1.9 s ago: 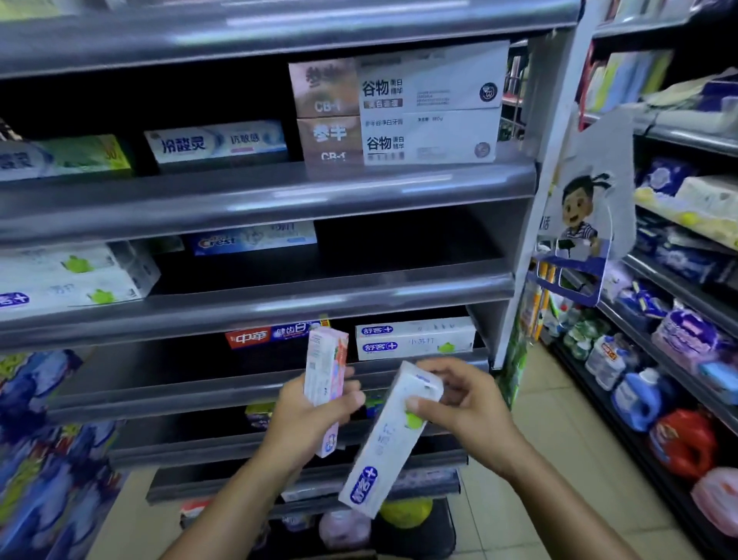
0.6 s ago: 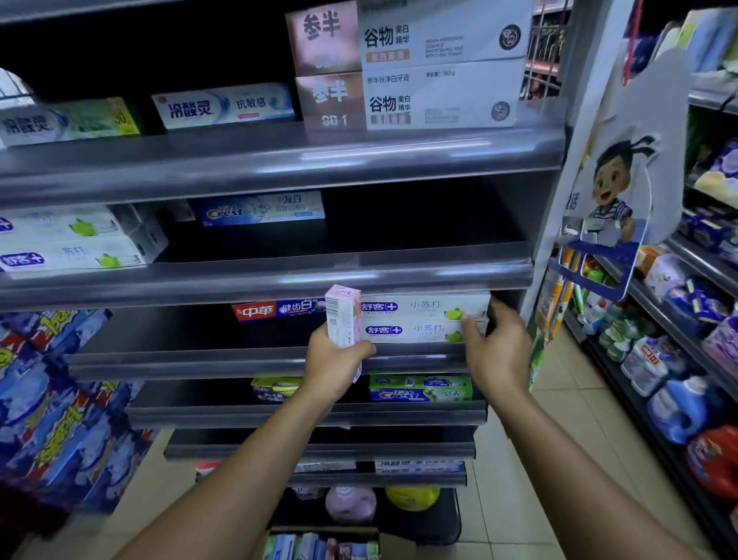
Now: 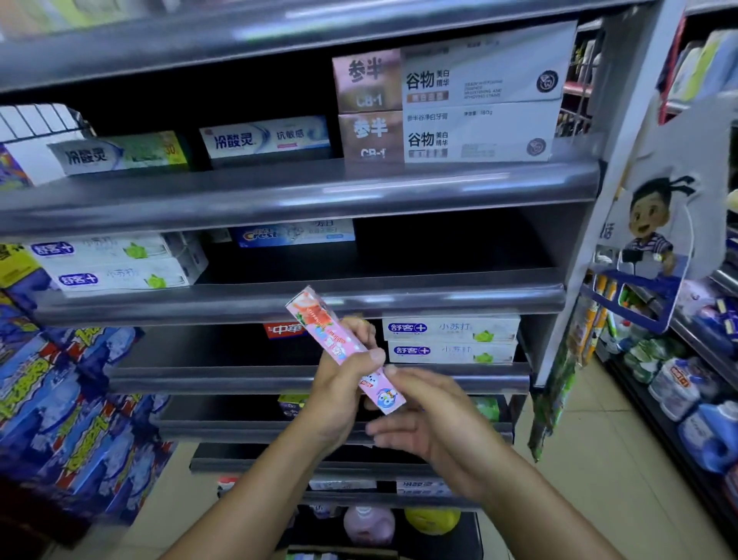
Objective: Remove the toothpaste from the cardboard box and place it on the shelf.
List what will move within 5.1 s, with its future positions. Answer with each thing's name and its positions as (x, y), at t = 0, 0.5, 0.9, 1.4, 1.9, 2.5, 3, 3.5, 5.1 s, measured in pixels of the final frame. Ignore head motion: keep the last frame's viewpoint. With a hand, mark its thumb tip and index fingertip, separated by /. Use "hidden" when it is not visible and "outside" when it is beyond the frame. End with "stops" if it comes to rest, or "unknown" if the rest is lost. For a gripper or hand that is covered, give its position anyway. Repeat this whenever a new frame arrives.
pink strawberry kids toothpaste box: (346, 350) (400, 304) (414, 349) (462, 426) (445, 487) (436, 452) (433, 450) (433, 451) (486, 489)
green and blue Crest toothpaste box: (484, 409) (484, 409) (484, 409) (484, 409) (484, 409) (484, 409) (484, 409) (484, 409) (443, 397)
left hand: (381, 361)/(368, 346) (364, 318)/(357, 304) (415, 334)/(435, 311) (425, 449)/(403, 410) (412, 495)/(407, 485) (414, 449)/(406, 432) (415, 441)/(406, 429) (414, 442)/(406, 434) (415, 399)/(414, 392)
right hand: (380, 376)/(369, 381) (442, 332)/(441, 310) (459, 340)/(468, 320) (506, 421)/(512, 405) (481, 498)/(485, 488) (464, 451)/(472, 437) (461, 439)/(464, 426) (462, 440)/(467, 428) (525, 495)/(540, 468)

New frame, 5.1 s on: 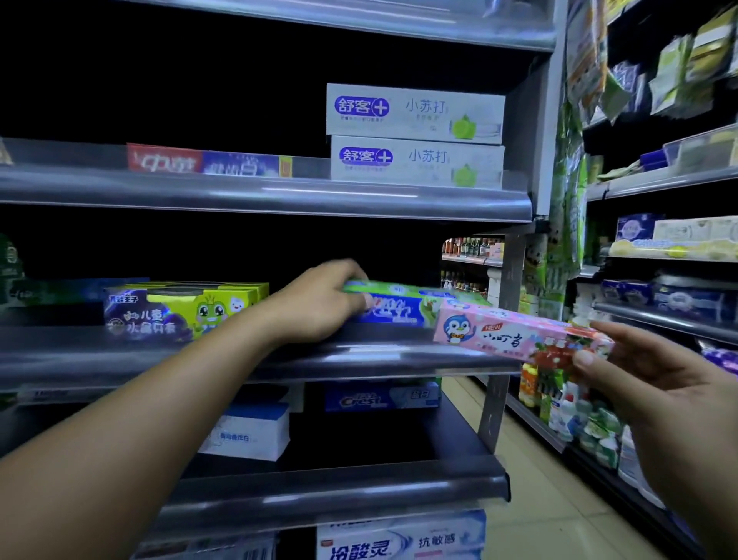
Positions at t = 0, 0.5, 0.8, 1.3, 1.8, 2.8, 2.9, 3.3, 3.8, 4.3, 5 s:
pink strawberry kids toothpaste box: (521, 336) (453, 289) (403, 306) (397, 320) stops
green and blue Crest toothpaste box: (409, 305) (393, 342) (382, 367) (360, 417) (402, 425) hidden hidden hidden hidden (392, 433) (392, 433)
pink strawberry kids toothpaste box: hidden hidden hidden hidden hidden outside outside outside outside outside (368, 516)
right hand: (588, 363)/(592, 320) (494, 303)/(507, 275) (438, 310)/(448, 294) (483, 344)/(483, 346) (454, 427)/(472, 414) outside outside outside outside outside (418, 521)/(441, 479)

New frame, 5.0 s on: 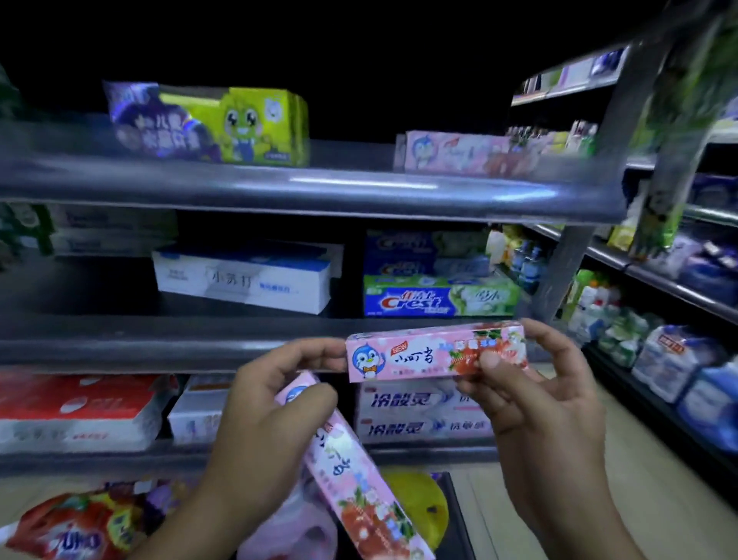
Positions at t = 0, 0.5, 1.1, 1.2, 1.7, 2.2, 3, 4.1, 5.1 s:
pink strawberry kids toothpaste box: (436, 351) (518, 117) (479, 117) stops
pink strawberry kids toothpaste box: (352, 479) (452, 262) (450, 169) (452, 167) (485, 86) (504, 95) (477, 148) hidden hidden
left hand: (320, 406)/(357, 362) (418, 157)/(479, 107) (434, 102)/(427, 125) (436, 102)/(427, 127) (417, 60)/(433, 31) (462, 105)/(432, 70) (427, 141)/(402, 126) outside outside
right hand: (489, 362)/(515, 327) (573, 119)/(596, 101) (509, 135)/(546, 124) (510, 137)/(549, 124) (551, 92)/(557, 116) (553, 102)/(575, 79) (520, 148)/(536, 151) outside (360, 537)/(368, 525)

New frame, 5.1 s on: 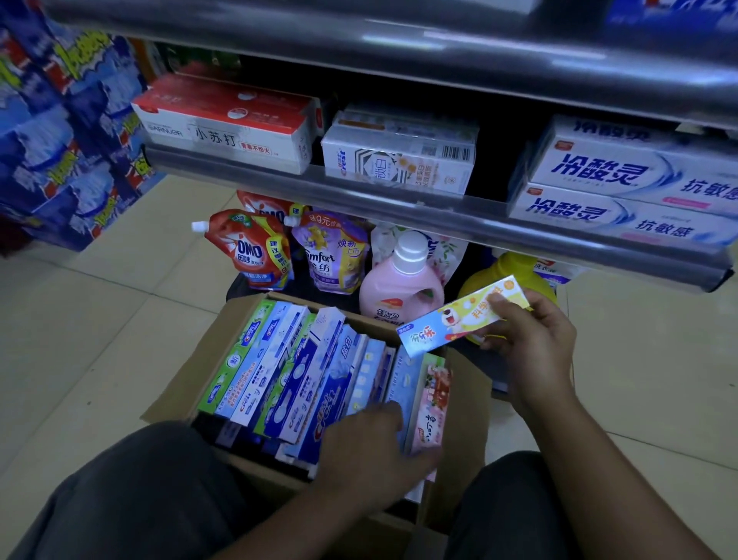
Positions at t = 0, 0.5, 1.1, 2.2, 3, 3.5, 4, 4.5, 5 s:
pink strawberry kids toothpaste box: (431, 410) (417, 410) (437, 186) outside hidden hidden hidden hidden hidden
blue and yellow kids toothpaste box: (464, 316) (460, 311) (678, 32) hidden hidden hidden hidden hidden hidden
left hand: (441, 448)/(396, 434) (414, 429)/(395, 421) (426, 144)/(470, 64) unknown
right hand: (490, 300)/(498, 295) (492, 296)/(499, 290) outside unknown

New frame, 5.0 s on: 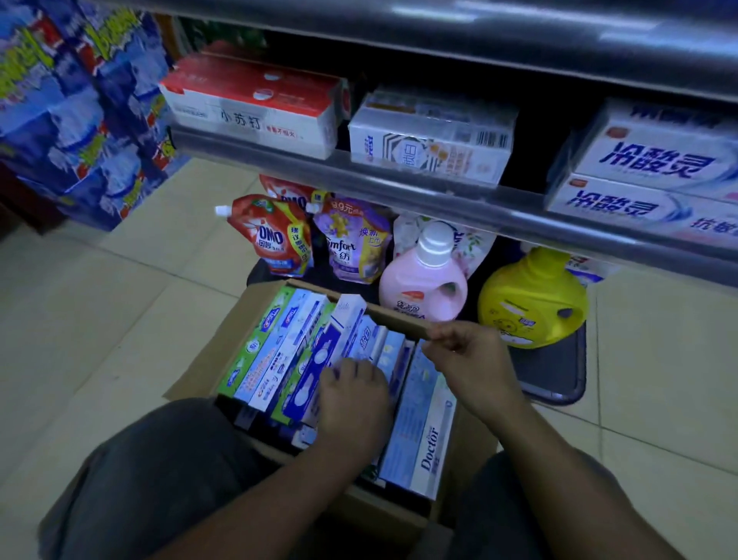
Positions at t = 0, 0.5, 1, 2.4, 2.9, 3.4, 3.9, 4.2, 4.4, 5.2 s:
blue and white Crest 7 toothpaste box: (323, 356) (323, 356) (323, 356) (323, 356) (323, 356) (323, 356) (320, 358) (294, 347) (307, 360) (378, 282)
blue Crest salt white toothpaste box: (359, 343) (359, 343) (359, 343) (359, 343) (359, 343) (359, 343) (359, 343) (359, 343) (359, 343) (348, 379)
left hand: (382, 398)/(366, 367) (370, 406)/(360, 343) (350, 370)/(364, 334) unknown
right hand: (422, 344)/(425, 339) (433, 345)/(435, 340) (405, 356)/(408, 316) unknown

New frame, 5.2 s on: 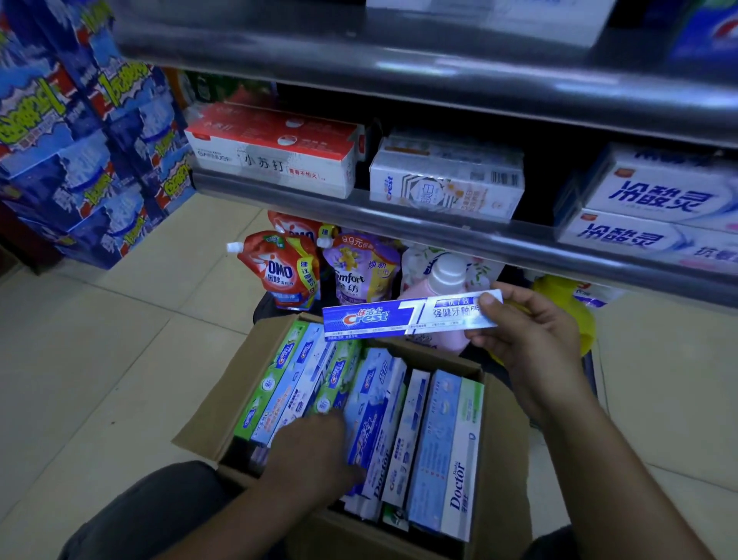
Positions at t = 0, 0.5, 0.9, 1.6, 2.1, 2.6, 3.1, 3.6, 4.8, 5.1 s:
blue and white Crest 7 toothpaste box: (413, 315) (442, 269) (633, 126) outside outside outside stops
blue Crest salt white toothpaste box: (368, 413) (300, 340) (407, 183) (702, 86) (651, 155) (704, 127) outside outside outside outside
left hand: (369, 466)/(339, 433) (322, 335)/(312, 299) (401, 175)/(429, 104) outside outside outside outside outside outside outside
right hand: (483, 301)/(484, 291) (541, 273)/(540, 256) outside outside outside outside outside outside outside outside

